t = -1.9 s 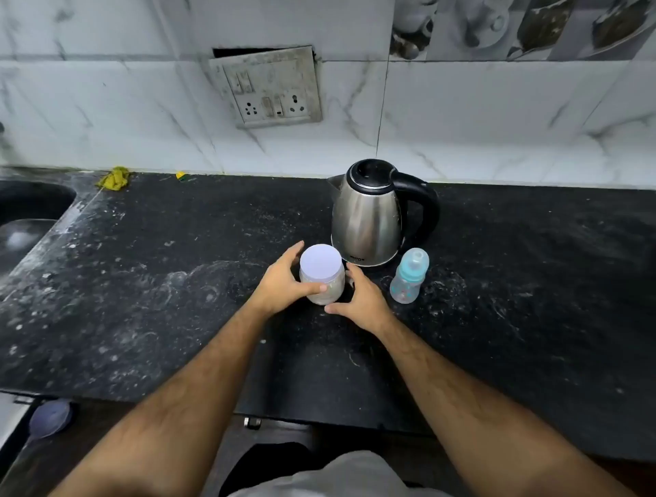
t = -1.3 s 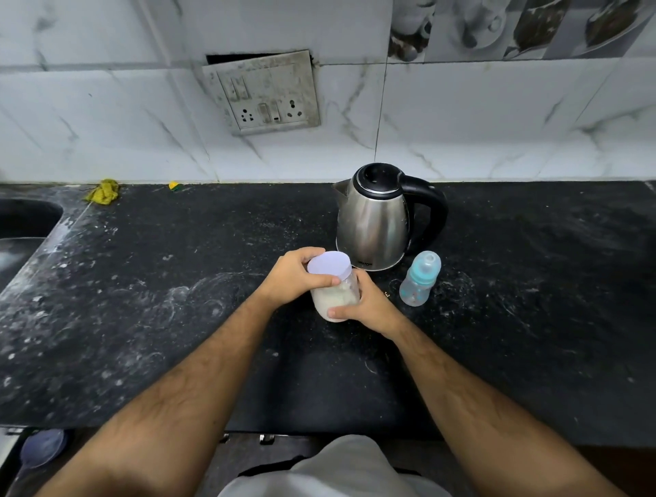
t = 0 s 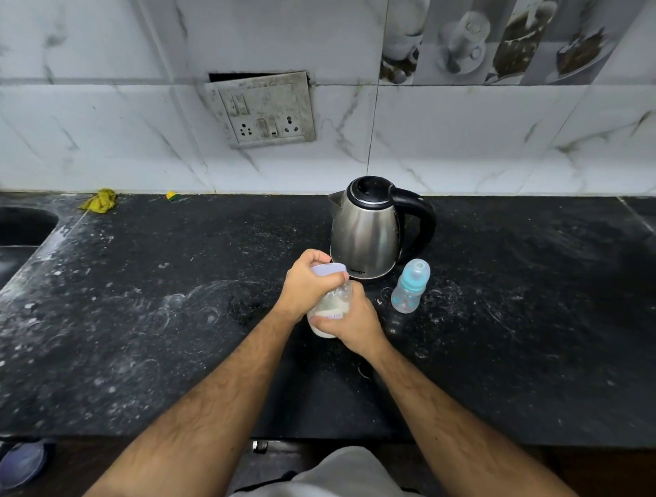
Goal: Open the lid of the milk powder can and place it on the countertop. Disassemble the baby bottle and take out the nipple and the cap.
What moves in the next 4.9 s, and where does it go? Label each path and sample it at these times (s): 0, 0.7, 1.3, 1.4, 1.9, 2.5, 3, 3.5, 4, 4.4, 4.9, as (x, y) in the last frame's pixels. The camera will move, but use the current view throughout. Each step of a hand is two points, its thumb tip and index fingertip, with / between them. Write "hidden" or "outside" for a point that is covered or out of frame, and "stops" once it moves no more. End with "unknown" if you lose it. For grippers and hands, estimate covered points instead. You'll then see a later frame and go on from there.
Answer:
clear milk powder jar: (330, 307) (335, 306) (330, 308) (325, 310) (325, 314) (322, 301) (318, 297) stops
round lavender jar lid: (329, 270) (331, 277) (324, 280) (319, 281) (319, 282) (270, 287) (255, 299) (268, 301) stops
left hand: (346, 275)/(333, 263) (320, 295)/(309, 260) (314, 301)/(301, 261) (322, 302)/(305, 259) (330, 298)/(319, 255) (264, 274)/(280, 280) (250, 297)/(248, 297) (267, 299)/(257, 303) (264, 303)/(250, 302) (280, 307)/(283, 310) (375, 325)/(374, 317)
right hand: (312, 319)/(339, 284) (324, 326)/(345, 286) (319, 330)/(341, 289) (315, 331)/(336, 291) (313, 339)/(333, 295) (312, 329)/(333, 290) (307, 326)/(330, 287) (303, 322)/(325, 282) (307, 325)/(324, 283) (334, 331)/(360, 287) (405, 323)/(413, 316)

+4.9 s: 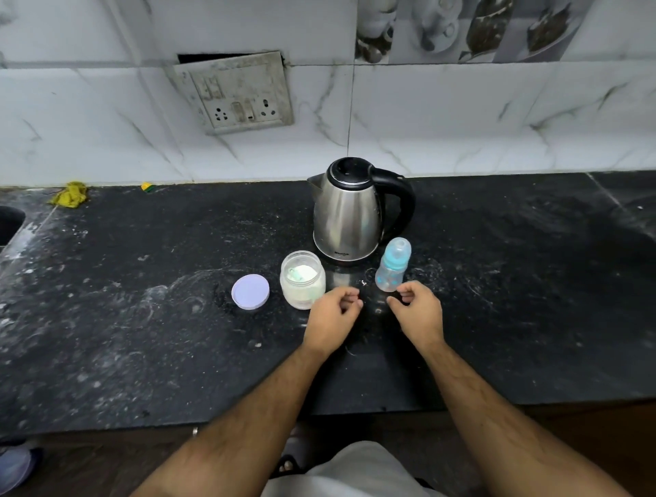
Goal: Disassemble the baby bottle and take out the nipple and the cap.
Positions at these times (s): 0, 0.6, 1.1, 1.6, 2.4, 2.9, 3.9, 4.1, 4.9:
clear baby bottle body: (388, 277) (389, 279) (401, 295) (411, 296) (434, 289) (436, 287) (421, 301) (418, 304) (416, 280)
clear domed bottle cap: (398, 249) (398, 249) (406, 254) (418, 255) (420, 238) (379, 275) (397, 288) stops
bottle nipple with blue ring: (395, 261) (395, 263) (402, 274) (415, 274) (433, 265) (438, 264) (421, 268) (421, 267) (414, 254)
left hand: (360, 304)/(359, 296) (398, 270)/(380, 241) (413, 271)/(411, 247) (428, 266)/(418, 249) (423, 239)/(408, 230) (384, 291)/(370, 266) (412, 272)/(409, 254) (423, 273)/(430, 261) (423, 259)/(420, 250)
right hand: (388, 301)/(396, 294) (384, 281)/(391, 259) (395, 297)/(397, 279) (400, 293)/(409, 276) (421, 290)/(435, 272) (423, 287)/(437, 270) (412, 299)/(410, 284) (412, 297)/(402, 288) (404, 283)/(411, 268)

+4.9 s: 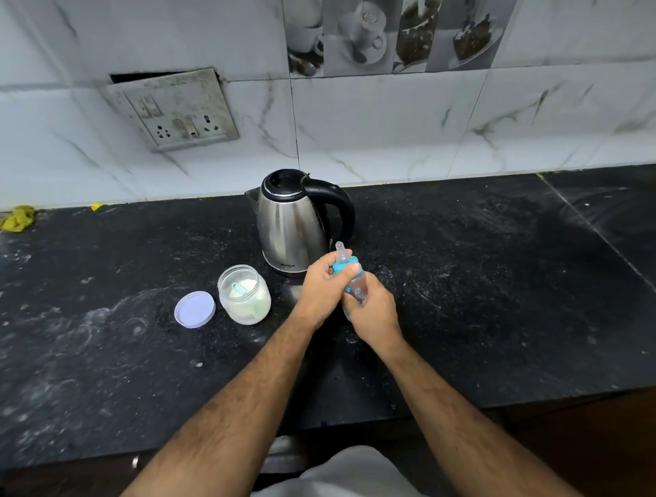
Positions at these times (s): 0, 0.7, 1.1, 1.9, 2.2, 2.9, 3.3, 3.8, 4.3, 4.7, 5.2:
clear baby bottle body: (355, 289) (353, 290) (359, 289) (353, 297) (357, 299) (362, 299) (366, 299) (365, 301) (358, 302) (305, 320) (282, 324)
bottle nipple with blue ring: (345, 263) (347, 255) (349, 260) (344, 265) (349, 264) (314, 269) (303, 310) (306, 308) (301, 305) stops
left hand: (356, 267)/(355, 258) (358, 258)/(359, 249) (347, 264)/(355, 257) (356, 265)/(351, 252) (349, 275)/(344, 256) (339, 270)/(326, 260) (321, 324)/(304, 301) (318, 323)/(301, 292) (312, 327)/(294, 297) (281, 339)/(286, 321) (266, 350)/(275, 324)
right hand: (342, 293)/(350, 277) (341, 285)/(344, 273) (343, 288)/(348, 274) (337, 297)/(344, 281) (340, 296)/(346, 280) (346, 307)/(359, 287) (352, 307)/(365, 287) (352, 311)/(363, 289) (347, 314)/(355, 291) (298, 337)/(307, 308) (279, 342)/(282, 311)

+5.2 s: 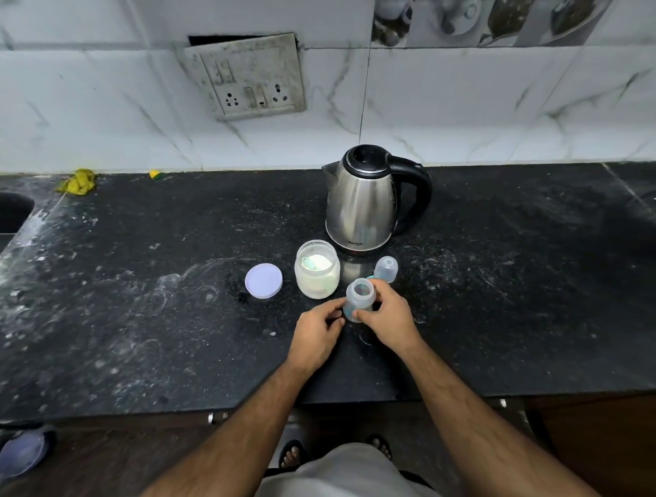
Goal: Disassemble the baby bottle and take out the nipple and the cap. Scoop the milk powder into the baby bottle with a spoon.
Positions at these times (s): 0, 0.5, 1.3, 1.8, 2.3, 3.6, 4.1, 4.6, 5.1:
small mint green scoop: (311, 262) (311, 262) (311, 262) hidden hidden hidden hidden (323, 269) (328, 255)
left hand: (340, 323)/(349, 299) (319, 297)/(294, 273) (324, 295)/(312, 252) (325, 303)/(321, 252) (327, 302)/(322, 251) (323, 301)/(324, 254) (325, 303)/(327, 252) (318, 296)/(315, 253) (320, 296)/(306, 251)
right hand: (356, 317)/(358, 288) (367, 306)/(379, 271) (326, 255)/(308, 257) (329, 272)/(321, 268) (326, 259)/(327, 259) (336, 267)/(334, 273) (334, 272)/(338, 276) (339, 259)/(336, 263) (351, 253)/(346, 256)

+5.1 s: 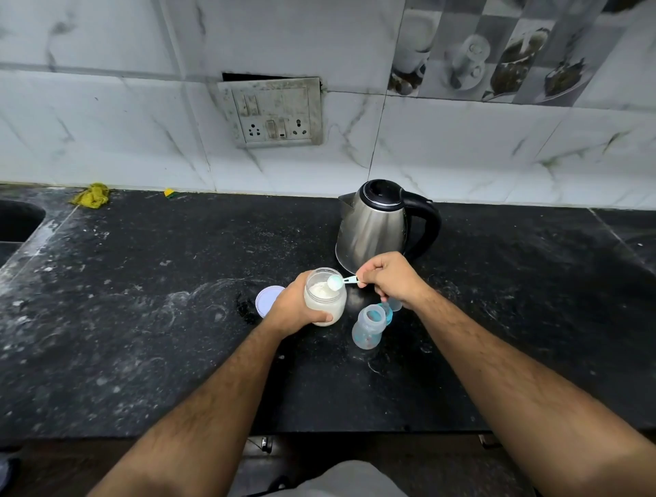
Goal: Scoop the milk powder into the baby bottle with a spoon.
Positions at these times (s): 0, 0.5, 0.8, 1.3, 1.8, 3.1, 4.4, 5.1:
small mint green scoop: (341, 281) (360, 280) (384, 294) (383, 311) (380, 317) (381, 290) hidden hidden
left hand: (332, 320)/(319, 276) (325, 331)/(295, 286) (344, 351)/(337, 324) (380, 343)/(372, 307) (378, 341)/(372, 310) (340, 326)/(333, 315) (326, 319)/(312, 284) (318, 317)/(308, 284)
right hand: (364, 280)/(360, 283) (384, 285)/(380, 287) (406, 298)/(403, 301) (405, 312)/(402, 313) (403, 323)/(402, 330) (402, 299)/(397, 297) (329, 285)/(329, 286) (351, 295)/(343, 292)

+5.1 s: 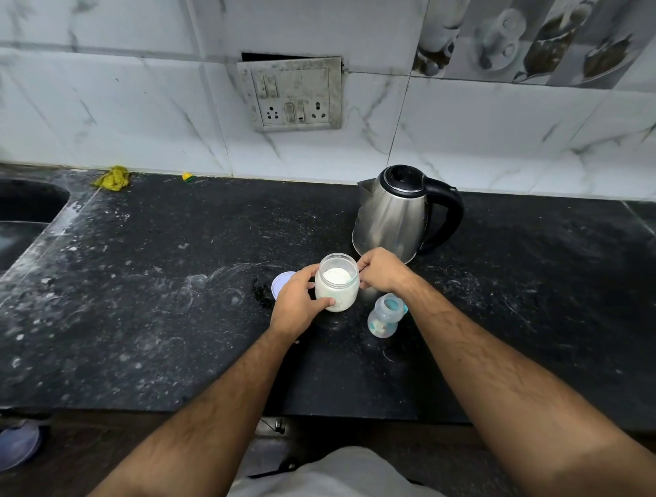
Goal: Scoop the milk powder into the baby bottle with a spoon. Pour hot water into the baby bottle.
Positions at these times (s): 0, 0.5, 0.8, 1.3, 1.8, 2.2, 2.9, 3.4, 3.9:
clear milk powder jar: (336, 283) (318, 280) stops
clear baby bottle body: (385, 317) (385, 317) (385, 317) (387, 314) (381, 303) (380, 303) (381, 304) (377, 309) (367, 322)
steel kettle with black handle: (396, 216) (396, 216) (396, 216) (396, 216) (396, 216) (398, 219) (443, 194) (479, 260) (463, 317)
left hand: (334, 304)/(325, 270) (314, 301)/(300, 262) (328, 324)/(316, 305) (397, 335)/(378, 298) (388, 318)/(377, 295) (387, 318)/(378, 291) (387, 320)/(379, 295) (382, 327)/(376, 303) (372, 340)/(367, 313)
right hand: (368, 283)/(360, 280) (350, 280)/(344, 279) (385, 251)/(379, 248) (459, 236)/(474, 222) (436, 225)/(443, 207) (437, 225)/(438, 218) (490, 193)/(496, 181) (538, 244)/(536, 236) (512, 288)/(510, 281)

